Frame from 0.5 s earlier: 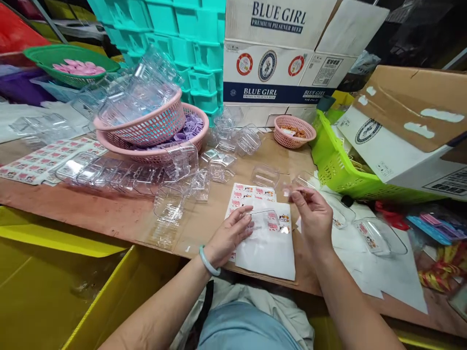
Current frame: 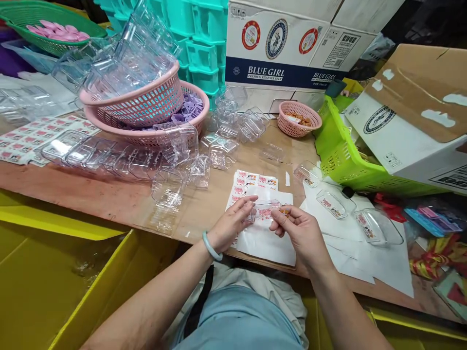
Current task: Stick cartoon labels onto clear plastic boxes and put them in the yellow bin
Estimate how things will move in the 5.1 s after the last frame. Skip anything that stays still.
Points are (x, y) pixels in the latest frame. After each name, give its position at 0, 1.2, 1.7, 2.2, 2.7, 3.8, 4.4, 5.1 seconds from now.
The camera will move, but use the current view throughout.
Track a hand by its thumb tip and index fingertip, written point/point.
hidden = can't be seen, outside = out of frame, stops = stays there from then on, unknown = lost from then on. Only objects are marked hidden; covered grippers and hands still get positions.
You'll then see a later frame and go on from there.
clear plastic box: (264, 214) (270, 217) (320, 199) (315, 194) stops
clear plastic box: (272, 153) (272, 153) (272, 153) (272, 153) (272, 153) (272, 153) (260, 172) (259, 200)
nearly empty white label sheet: (269, 233) (269, 233) (269, 233) (265, 224) (268, 218) (266, 240) (263, 221) (263, 221)
cartoon label: (271, 213) (269, 224) (294, 212) (315, 202) stops
cartoon label: (282, 204) (282, 204) (282, 204) hidden hidden (270, 188) (280, 167) (265, 203)
cartoon label: (283, 215) (283, 215) (283, 215) hidden hidden (272, 222) (281, 200) (281, 200)
left hand: (252, 202)/(259, 199) (274, 229)/(275, 209) (260, 200)/(253, 193) (265, 203)/(268, 195) (263, 199)/(263, 188) (266, 206)/(266, 197) (246, 167)/(254, 171) (248, 197)/(250, 191)
right hand: (273, 210)/(273, 217) (284, 226)/(285, 201) (317, 208)/(333, 193) (264, 207)/(273, 194) (268, 206)/(271, 198) (285, 182)/(279, 183) (279, 172)/(285, 153) (269, 199)/(267, 201)

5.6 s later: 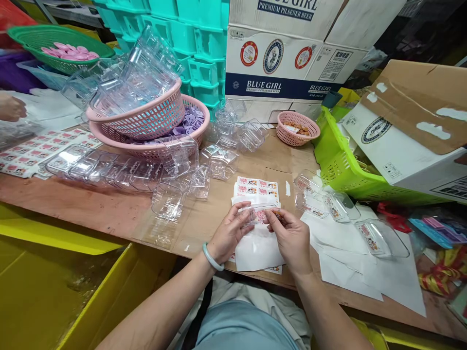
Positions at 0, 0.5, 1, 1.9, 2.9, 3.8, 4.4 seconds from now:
clear plastic box: (258, 213) (259, 212) (291, 164) (302, 160) stops
nearly empty white label sheet: (258, 243) (258, 243) (258, 243) (276, 226) (267, 228) (268, 219) (256, 236)
cartoon label: (263, 216) (264, 215) (292, 167) (302, 163) stops
cartoon label: (280, 217) (280, 217) (280, 217) (297, 217) hidden (295, 208) (277, 199)
left hand: (247, 210)/(249, 204) (260, 217)/(251, 204) (259, 210)/(250, 186) (263, 214)/(268, 211) (268, 216)/(274, 212) (263, 213)/(264, 210) (269, 204)/(273, 203)
right hand: (268, 212)/(266, 212) (278, 210)/(296, 198) (295, 174)/(298, 159) (275, 221)/(281, 202) (275, 223)/(276, 214) (298, 209)/(295, 207) (271, 218)/(278, 199)

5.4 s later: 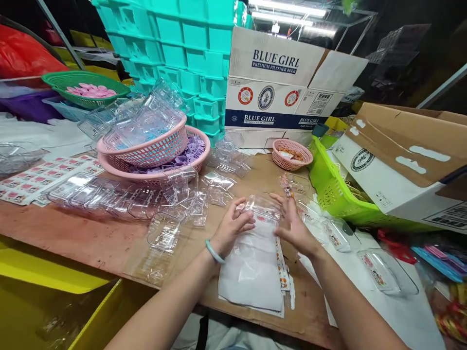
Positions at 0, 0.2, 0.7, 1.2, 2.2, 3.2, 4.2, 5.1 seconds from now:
clear plastic box: (261, 211) (255, 221) (253, 249) (260, 251) (259, 251) (354, 267) hidden hidden
clear plastic box: (263, 203) (262, 213) (269, 203) (270, 187) stops
clear plastic box: (385, 272) (385, 272) (385, 272) (385, 272) (385, 272) (385, 272) (400, 249) (466, 267)
nearly empty white label sheet: (251, 264) (251, 264) (251, 264) (251, 264) (251, 264) (256, 262) (356, 285) (355, 264)
cartoon label: (287, 189) (273, 189) (280, 204) (272, 253) (266, 252) hidden hidden hidden
left hand: (254, 210)/(246, 197) (251, 230)/(242, 206) (244, 245)/(245, 229) (247, 248)/(248, 235) (254, 254)/(249, 236) (246, 243)/(236, 225) (336, 259)/(336, 252) (383, 293)/(365, 247)
right hand: (268, 222)/(273, 191) (265, 221)/(266, 193) (267, 216)/(279, 191) (271, 255)/(271, 264) (263, 253)/(269, 270) (339, 271)/(367, 258) (387, 257)/(402, 240) (423, 267)/outside

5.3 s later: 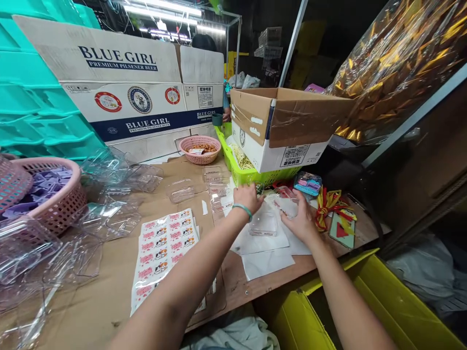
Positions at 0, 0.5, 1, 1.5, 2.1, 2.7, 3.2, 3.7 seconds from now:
clear plastic box: (220, 205) (220, 205) (220, 205) (220, 205) (211, 199) (205, 177) (205, 181) (199, 161)
clear plastic box: (213, 175) (213, 175) (213, 175) (213, 175) (213, 175) (213, 175) (213, 174) (208, 159)
clear plastic box: (263, 225) (263, 225) (255, 223) (208, 234) (153, 255) (153, 245) (148, 256) (140, 249)
clear plastic box: (287, 202) (285, 206) (229, 241) (194, 289) (134, 282) (128, 267) (125, 274) (115, 264)
clear plastic box: (255, 194) (241, 191) (209, 240) (176, 259) (109, 263) (119, 234) (115, 248) (102, 250)
clear plastic box: (217, 191) (217, 191) (217, 191) (217, 191) (217, 191) (212, 182) (212, 177) (208, 161)
left hand: (265, 196)/(256, 188) (238, 189)/(242, 186) (216, 230)/(218, 230) (190, 254)/(200, 230) (128, 245)/(132, 238) (131, 230)/(129, 228) (123, 244)/(122, 238) (119, 239)/(118, 232)
right hand: (284, 211)/(295, 189) (279, 216)/(296, 193) (258, 234)/(256, 209) (223, 241)/(208, 222) (213, 208)/(211, 190) (199, 191)/(213, 170) (211, 191)/(207, 172) (200, 170)/(204, 150)

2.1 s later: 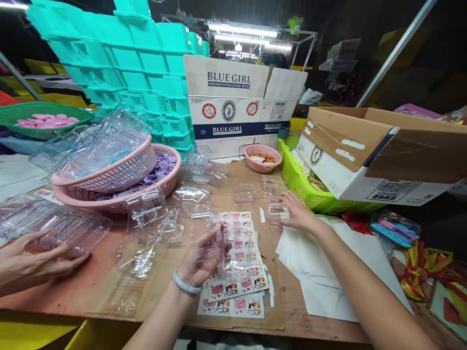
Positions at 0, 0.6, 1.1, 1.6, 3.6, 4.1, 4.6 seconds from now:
clear plastic box: (278, 209) (284, 188) (272, 190) (269, 170) hidden hidden hidden
clear plastic box: (271, 183) (271, 183) (272, 183) (269, 168) hidden hidden hidden
clear plastic box: (237, 245) (240, 236) (234, 244) (229, 235) hidden hidden hidden
clear plastic box: (237, 264) (241, 251) (235, 256) (229, 248) hidden hidden hidden
clear plastic box: (208, 238) (217, 218) (211, 227) (204, 226) hidden hidden hidden
clear plastic box: (274, 195) (277, 193) (272, 187) (270, 170) hidden hidden hidden
left hand: (221, 229)/(223, 224) (225, 218)/(226, 216) (217, 226)/(218, 222) (215, 221)/(215, 215) unknown
right hand: (278, 219)/(277, 200) (275, 199)/(290, 183) (274, 201)/(274, 182) (267, 178)/(274, 160) unknown

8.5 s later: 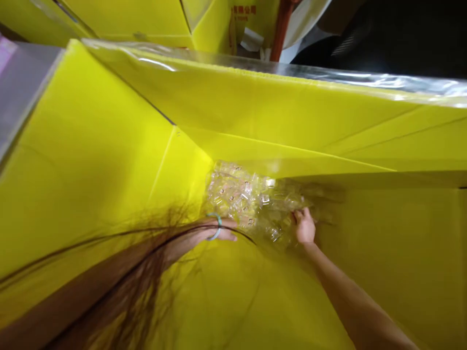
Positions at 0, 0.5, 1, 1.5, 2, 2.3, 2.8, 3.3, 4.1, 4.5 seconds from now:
right hand: (292, 212)/(290, 213) (201, 222)/(201, 217) (332, 253)/(338, 242) unknown

